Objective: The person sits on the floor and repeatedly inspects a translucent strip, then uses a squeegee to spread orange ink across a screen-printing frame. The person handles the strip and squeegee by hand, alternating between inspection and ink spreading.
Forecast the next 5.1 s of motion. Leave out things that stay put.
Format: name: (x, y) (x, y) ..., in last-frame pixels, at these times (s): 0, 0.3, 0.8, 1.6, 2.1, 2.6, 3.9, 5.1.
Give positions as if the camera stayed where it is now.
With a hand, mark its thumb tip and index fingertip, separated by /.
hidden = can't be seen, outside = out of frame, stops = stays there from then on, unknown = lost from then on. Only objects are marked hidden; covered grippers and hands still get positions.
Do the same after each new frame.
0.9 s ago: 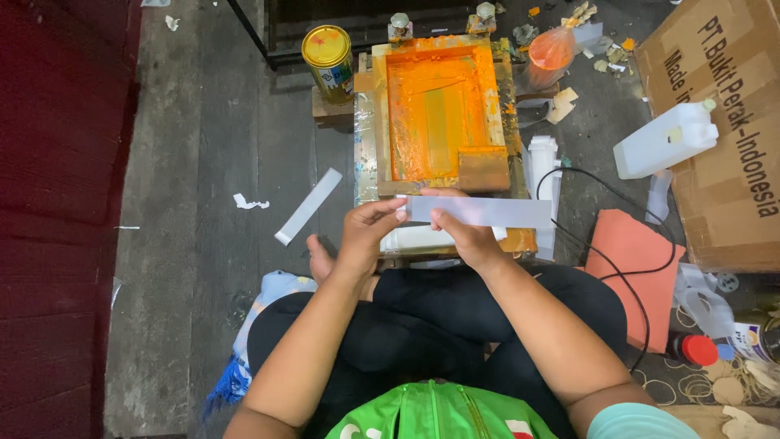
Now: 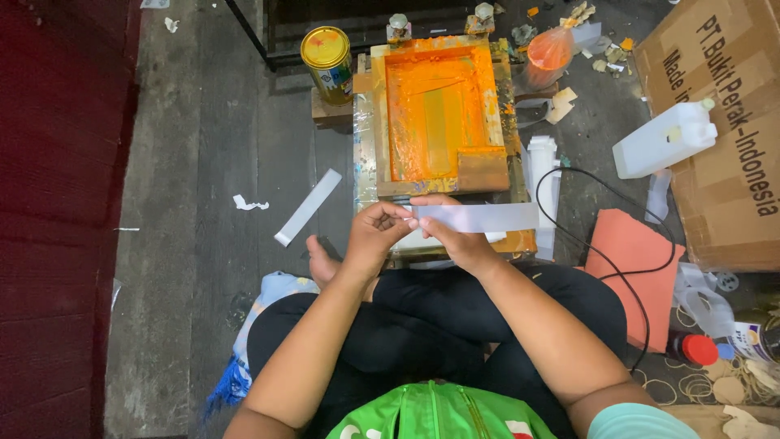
translucent plastic strip: (473, 217) (474, 217) (467, 216) (442, 211) (413, 205) (397, 199) (392, 188) (394, 211)
left hand: (422, 223)/(412, 213) (423, 221)/(412, 213) (411, 217)/(401, 209) (373, 204)/(368, 199) (347, 199)/(343, 194) (333, 195)/(326, 190) (325, 183)/(324, 170) (416, 212)/(411, 191)
right hand: (422, 220)/(412, 204) (422, 221)/(413, 204) (428, 216)/(420, 200) (434, 212)/(426, 194) (438, 208)/(430, 192) (447, 202)/(440, 183) (461, 191)/(453, 177) (421, 216)/(418, 204)

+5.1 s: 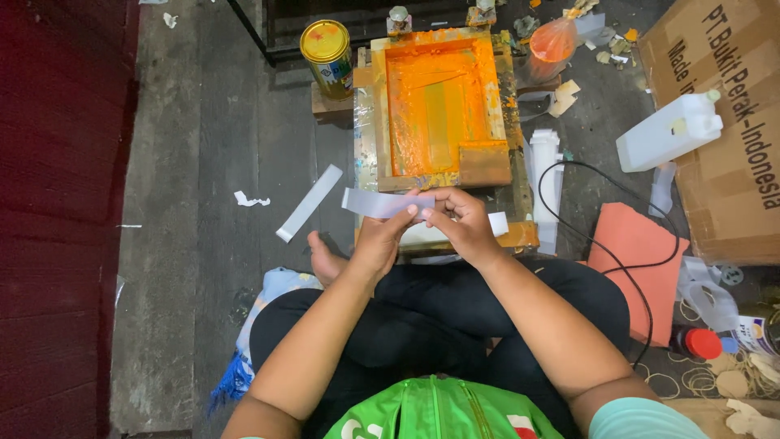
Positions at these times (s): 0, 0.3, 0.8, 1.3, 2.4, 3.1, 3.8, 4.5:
translucent plastic strip: (395, 206) (390, 205) (395, 205) (387, 202) (397, 191) (415, 198) (425, 197) (457, 178)
left hand: (416, 207)/(412, 186) (416, 208)/(412, 187) (414, 206)/(413, 189) (404, 199)/(402, 185) (355, 179)/(355, 168) (372, 184)/(374, 173) (378, 187)/(381, 176) (399, 200)/(404, 195)
right hand: (422, 211)/(419, 199) (418, 212)/(418, 210) (422, 212)/(424, 215) (426, 209)/(430, 215) (452, 192)/(454, 197) (438, 215)/(437, 227) (438, 206)/(441, 222) (465, 185)/(462, 194)

